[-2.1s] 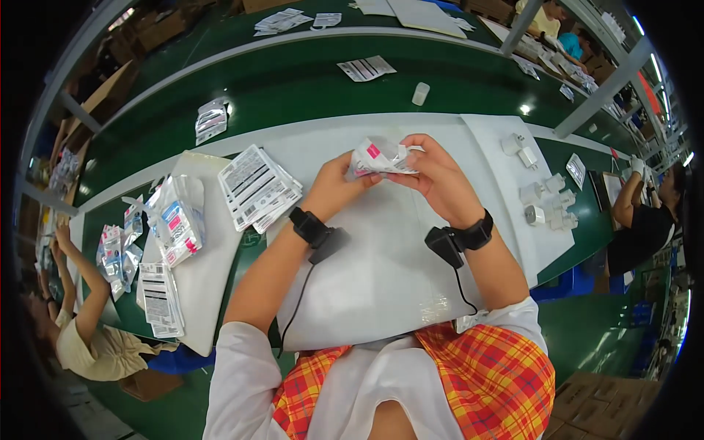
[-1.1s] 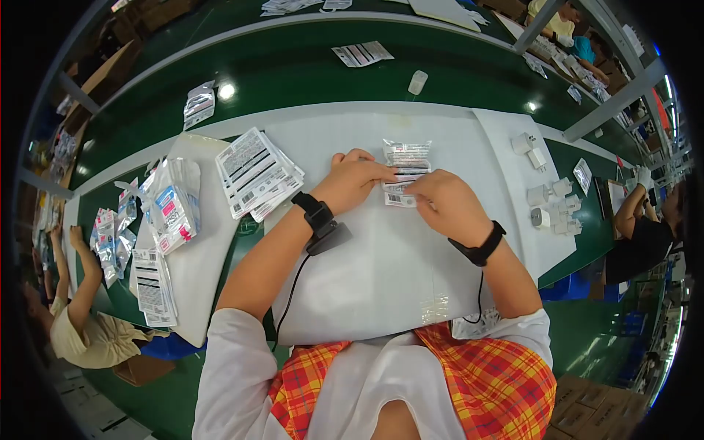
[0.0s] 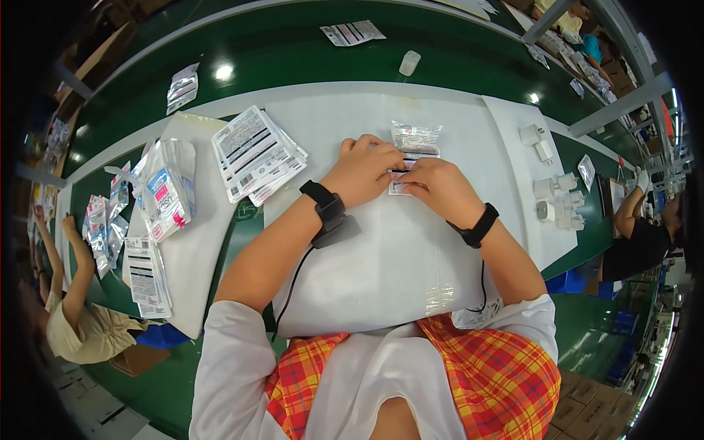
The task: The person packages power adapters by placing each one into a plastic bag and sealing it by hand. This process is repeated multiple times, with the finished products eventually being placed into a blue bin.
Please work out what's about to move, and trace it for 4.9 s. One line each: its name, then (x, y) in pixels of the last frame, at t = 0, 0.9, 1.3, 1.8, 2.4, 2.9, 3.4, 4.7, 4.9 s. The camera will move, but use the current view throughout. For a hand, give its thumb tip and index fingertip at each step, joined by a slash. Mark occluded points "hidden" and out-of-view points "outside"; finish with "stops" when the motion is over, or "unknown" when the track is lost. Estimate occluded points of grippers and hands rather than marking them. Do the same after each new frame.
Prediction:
printed plastic packaging bag: (415, 157) (437, 162) (449, 160) (447, 107) (365, 2) stops
printed plastic packaging bag: (249, 150) (249, 150) (249, 150) (250, 152) (362, 145) (362, 144) (378, 144) (387, 120) (381, 126)
white power adapter: (409, 63) (409, 63) (409, 63) (409, 63) (409, 63) (409, 63) (358, 58) (410, 120) (385, 147)
left hand: (389, 178)/(399, 170) (396, 181)/(396, 168) (389, 182)/(389, 161) (261, 159)/(252, 123) (348, 149)/(353, 134) (350, 171)/(356, 144) (370, 148)/(372, 137) (359, 129)/(368, 102) (373, 130)/(375, 123)
right hand: (410, 190)/(405, 183) (552, 314)/(554, 307) (457, 186)/(462, 170) (455, 89)/(450, 87) (376, 132)/(365, 126) (402, 214)/(373, 200) (352, 68)/(356, 42) (402, 110)/(394, 111) (435, 106)/(420, 109)

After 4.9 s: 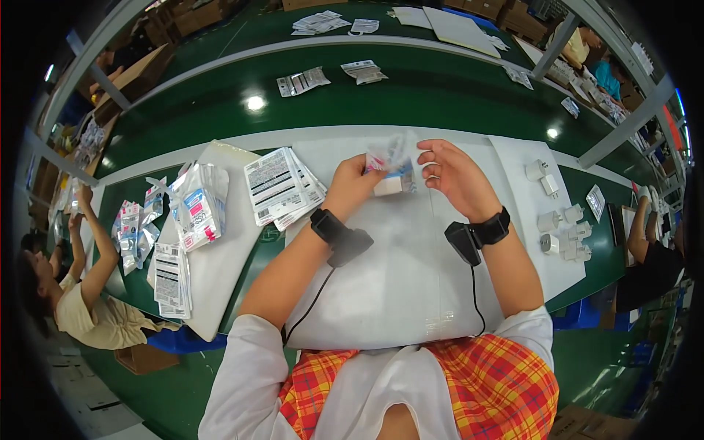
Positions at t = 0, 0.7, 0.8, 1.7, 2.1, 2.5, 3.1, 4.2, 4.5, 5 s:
printed plastic packaging bag: (392, 166) (417, 192) (413, 189) (417, 189) (412, 189) (419, 192) (391, 72) stops
printed plastic packaging bag: (274, 185) (274, 185) (274, 185) (274, 185) (274, 185) (274, 185) (361, 176) (388, 192) stops
white power adapter: (550, 244) (550, 244) (550, 244) (550, 244) (550, 244) (550, 244) (550, 244) (550, 244) (550, 248) (456, 190)
left hand: (385, 170)/(388, 164) (392, 202)/(400, 198) (391, 210)/(402, 205) (398, 214)/(406, 203) (401, 212)/(402, 193) (358, 207)/(355, 176) (358, 175)/(356, 157) (371, 208)/(380, 172) (375, 198)/(393, 171) (379, 200)/(397, 175)
right hand: (436, 148)/(424, 151) (440, 200)/(432, 192) (422, 223)/(410, 219) (566, 342)/(568, 339) (571, 255)/(583, 238) (436, 193)/(444, 187) (393, 153)/(387, 144) (418, 283)/(396, 260) (556, 257)/(552, 238) (454, 204)/(460, 172)

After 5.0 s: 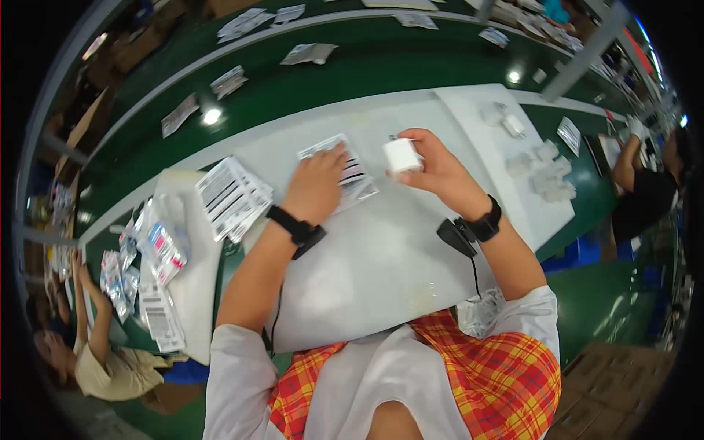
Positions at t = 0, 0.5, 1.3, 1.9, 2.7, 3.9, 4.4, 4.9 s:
printed plastic packaging bag: (340, 173) (337, 173) (341, 154) (365, 158) (370, 164) (370, 167) (326, 43) (294, 55)
printed plastic packaging bag: (228, 196) (228, 196) (228, 196) (228, 196) (228, 196) (228, 196) (265, 175) (333, 174)
white power adapter: (401, 155) (359, 186) (333, 174) hidden hidden hidden hidden hidden
left hand: (330, 184)/(343, 154) (346, 180)/(347, 151) (334, 158)/(333, 149) (337, 170)/(346, 163) (345, 190)/(360, 177) (299, 193)/(299, 165) (256, 177)/(253, 164) (323, 170)/(330, 153)
right hand: (402, 170)/(402, 134) (355, 208)/(356, 170) (387, 127)/(368, 131) (383, 160)/(378, 153) (371, 203)/(369, 202) (380, 158)/(377, 122) (346, 70)/(342, 54) (351, 184)/(337, 179)

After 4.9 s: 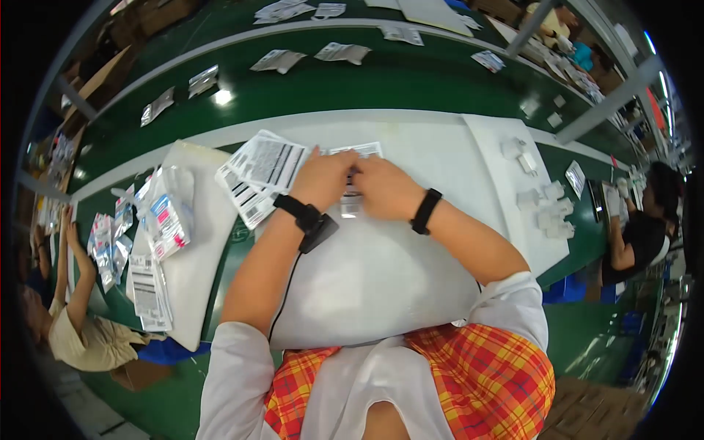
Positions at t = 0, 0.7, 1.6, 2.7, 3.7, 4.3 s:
printed plastic packaging bag: (354, 178) (361, 179) (364, 178) (384, 164) (397, 182) (401, 180)
white power adapter: (528, 200) (536, 197) (382, 170) (397, 163) hidden hidden
left hand: (345, 173)/(354, 157) (354, 203)/(362, 179) (362, 185)/(377, 160) (376, 179)/(380, 156) (372, 205)/(384, 199) (373, 208)/(389, 195)
right hand: (371, 192)/(357, 184) (532, 198)/(546, 192) (384, 184)/(394, 154) (419, 155)/(403, 141) (397, 217)/(389, 209) (387, 218)/(388, 216)

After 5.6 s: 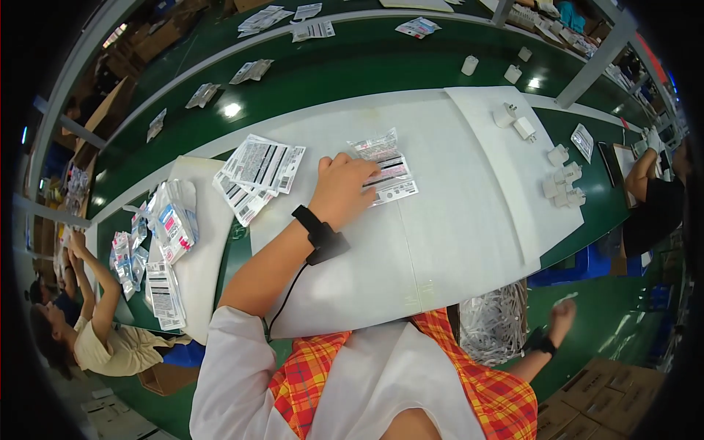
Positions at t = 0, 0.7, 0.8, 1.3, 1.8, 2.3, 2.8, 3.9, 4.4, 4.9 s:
printed plastic packaging bag: (384, 168) (378, 169) (381, 160) (284, 59) stops
printed plastic packaging bag: (269, 165) (267, 164) (275, 166) (342, 159) (350, 163) (346, 163) (349, 162) (334, 159) (330, 128) (347, 122)
white power adapter: (470, 66) (470, 66) (470, 66) (470, 66) (470, 66) (434, 69) (391, 74) hidden (348, 154) hidden
left hand: (375, 195)/(376, 178) (305, 195)/(296, 162) (262, 175)/(249, 154) (323, 157)/(328, 135) (346, 172)/(336, 142) (352, 185)/(350, 157) (352, 173)/(353, 158) (319, 155)/(326, 126) (313, 138)/(315, 131) (323, 131)/(333, 133)
right hand: (552, 306)/(560, 299) (398, 165)/(397, 128) (401, 152)/(397, 125) (323, 106)/(313, 93) (372, 202)/(354, 187) (431, 61)/(449, 48) (405, 80)/(395, 62) (349, 162)/(346, 155) (366, 119)/(359, 122) (378, 125)/(367, 122)

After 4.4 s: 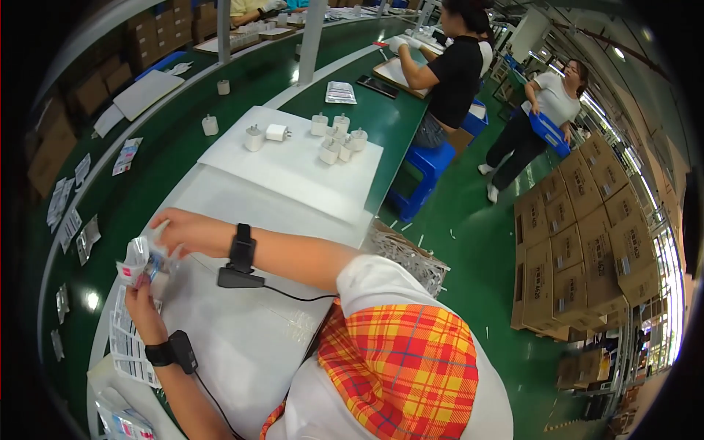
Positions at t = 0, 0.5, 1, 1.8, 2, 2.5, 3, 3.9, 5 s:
printed plastic packaging bag: (146, 261) (152, 246) (192, 263) (196, 266) (196, 268) (196, 270) (197, 262) (157, 208) (157, 208)
printed plastic packaging bag: (128, 330) (128, 330) (128, 330) (128, 330) (128, 330) (128, 330) (128, 330) (159, 291) (163, 277)
white power adapter: (210, 125) (210, 125) (210, 125) (210, 125) (210, 125) (210, 125) (210, 125) (210, 125) (162, 177)
left hand: (145, 276)/(144, 268) (146, 265)/(155, 261) (203, 289)/(204, 279) (207, 294)/(206, 274) (207, 296)/(203, 277) (209, 295)/(200, 281) (182, 299)/(169, 287) (174, 282)/(171, 265) (191, 285)/(183, 263)
right hand: (159, 235)/(158, 240) (173, 230)/(165, 234) (219, 284)/(218, 287) (230, 283)/(220, 286) (272, 249)/(268, 245) (421, 235)/(422, 221) (200, 248)/(186, 227) (199, 279)/(186, 277) (156, 167)/(147, 150)

